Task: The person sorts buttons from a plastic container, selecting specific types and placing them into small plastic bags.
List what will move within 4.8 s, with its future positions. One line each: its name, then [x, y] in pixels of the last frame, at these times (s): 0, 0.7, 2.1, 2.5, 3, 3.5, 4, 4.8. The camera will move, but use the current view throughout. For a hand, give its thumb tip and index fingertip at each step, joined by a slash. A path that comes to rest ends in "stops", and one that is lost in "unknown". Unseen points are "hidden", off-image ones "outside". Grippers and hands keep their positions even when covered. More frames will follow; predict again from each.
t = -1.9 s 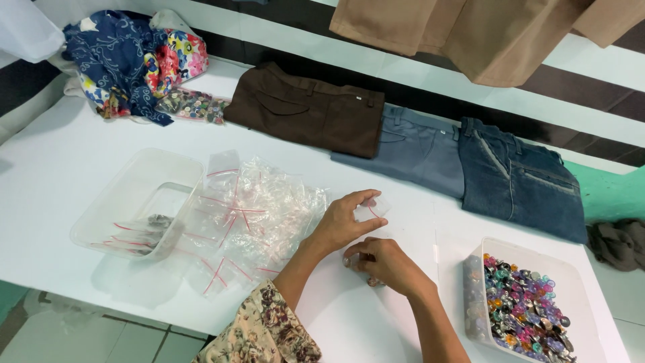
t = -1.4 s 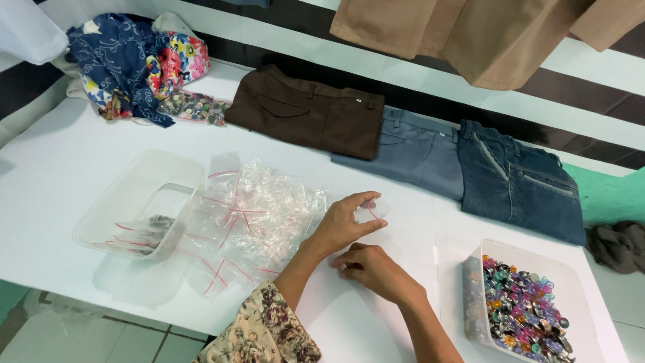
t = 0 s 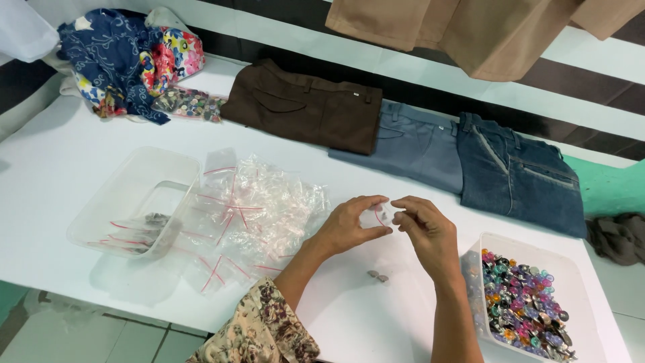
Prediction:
small clear zip bag with red seal: [374, 217] [367, 203] [378, 224] [367, 222] [381, 217] [403, 203] [401, 205] [397, 199]
small gray metal buttons: [378, 275] [361, 280] hidden hidden hidden hidden hidden hidden
left hand: [390, 233]/[386, 201] [381, 215]/[377, 186] [393, 242]/[391, 208] [373, 203]/[388, 199] [375, 198]/[393, 203] [393, 232]/[390, 218] [392, 231]/[388, 222] [390, 223]/[383, 209]
right hand: [399, 215]/[394, 205] [369, 279]/[356, 283] [396, 221]/[395, 212] [411, 209]/[411, 199] [378, 223]/[380, 223] [399, 210]/[398, 212] [395, 214]/[397, 218] [403, 210]/[400, 226]

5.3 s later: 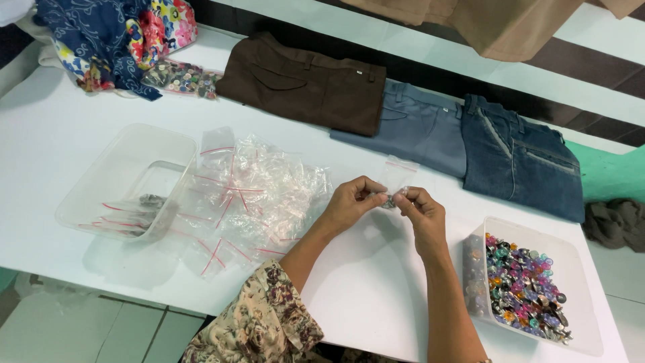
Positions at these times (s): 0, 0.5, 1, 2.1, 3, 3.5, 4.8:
small clear zip bag with red seal: [397, 185] [400, 186] [396, 189] [378, 182] [384, 193] [388, 198] [383, 206]
right hand: [397, 197]/[397, 199] [403, 195]/[399, 195] [401, 194]/[399, 190] [390, 200]/[388, 201] [388, 195]/[386, 190] [405, 190]/[401, 189] [399, 193]/[400, 192]

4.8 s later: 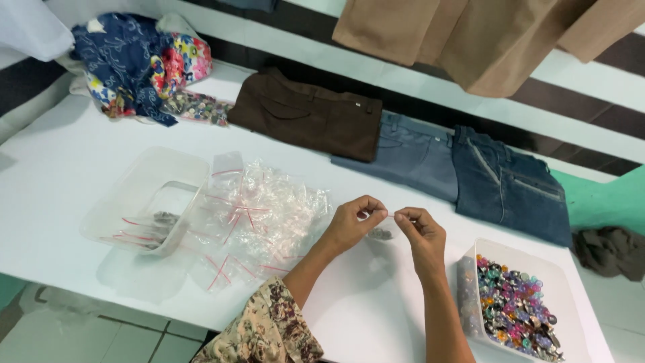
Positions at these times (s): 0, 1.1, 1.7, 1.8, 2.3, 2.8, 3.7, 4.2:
small clear zip bag with red seal: [381, 226] [157, 169] [149, 206] [142, 213] hidden hidden hidden hidden
left hand: [385, 214]/[385, 210] [137, 225]/[150, 217] [139, 216]/[148, 210] [135, 216]/[143, 208] [299, 230]/[306, 216] [497, 331]/[496, 336] [487, 280]/[495, 273] [498, 273]/[507, 278]
right hand: [395, 214]/[396, 213] [176, 152]/[175, 149] [149, 198]/[153, 192] [145, 203]/[150, 195] [331, 246]/[326, 230] [538, 356]/[508, 342] [535, 299]/[518, 277] [552, 296]/[536, 276]

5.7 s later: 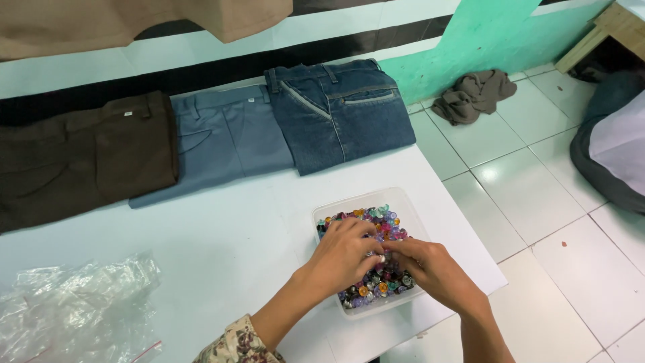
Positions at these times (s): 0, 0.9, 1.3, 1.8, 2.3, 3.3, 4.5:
left hand: [379, 258]/[380, 252] [351, 238]/[356, 236] [354, 246]/[359, 243] [349, 272]/[355, 265] [358, 253]/[351, 251] [359, 262]/[361, 262] [231, 276]/[238, 267]
right hand: [397, 256]/[379, 247] [394, 218]/[386, 220] [387, 220]/[384, 220] [393, 257]/[395, 256] [385, 272]/[371, 273] [389, 267]/[373, 259] [256, 300]/[245, 285]

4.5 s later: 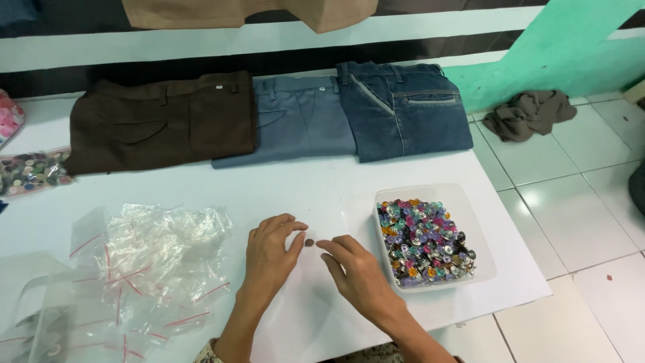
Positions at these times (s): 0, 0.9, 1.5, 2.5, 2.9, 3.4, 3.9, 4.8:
round silver metal button: hidden hidden hidden [372, 240] [304, 260] [303, 258] [303, 252] [303, 252]
left hand: [301, 236]/[306, 229] [391, 242]/[390, 249] [392, 238]/[393, 233] [370, 245]/[366, 245] [302, 264]/[298, 262] [302, 261]/[297, 255] [355, 273]/[356, 269] [389, 246]/[386, 246]
right hand: [325, 257]/[317, 242] [425, 261]/[417, 253] [400, 264]/[395, 251] [412, 250]/[402, 246] [323, 260]/[322, 254] [319, 255]/[315, 245] [371, 320]/[358, 314] [417, 262]/[412, 257]

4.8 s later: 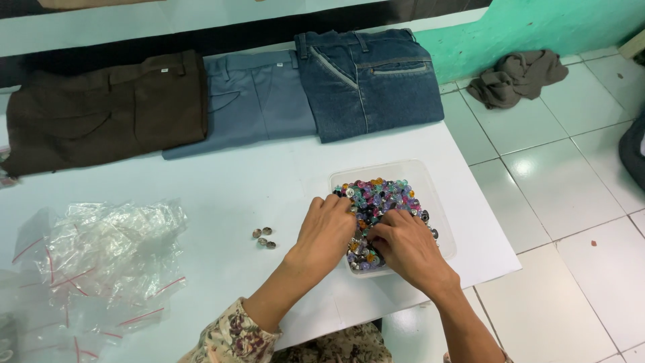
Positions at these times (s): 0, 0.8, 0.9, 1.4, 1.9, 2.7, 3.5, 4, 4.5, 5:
round dark metal button: hidden hidden hidden [359, 224] [356, 217] [354, 220] [255, 262] stops
round silver metal button: hidden hidden hidden hidden hidden [369, 230] [272, 262] stops
left hand: [346, 231]/[344, 230] [347, 228]/[347, 226] [353, 228]/[352, 227] [356, 228]/[354, 228] [352, 217]/[356, 215] [350, 220]/[355, 216] [249, 266]/[250, 267] [254, 261]/[252, 262] [260, 255]/[262, 245] [350, 236]/[354, 249]
right hand: [378, 245]/[374, 240] [381, 237]/[374, 229] [383, 236]/[377, 228] [383, 236]/[375, 217] [353, 247]/[352, 238] [372, 235]/[368, 231] [274, 270]/[270, 269] [272, 264]/[268, 261] [288, 295]/[280, 288] [408, 261]/[381, 265]

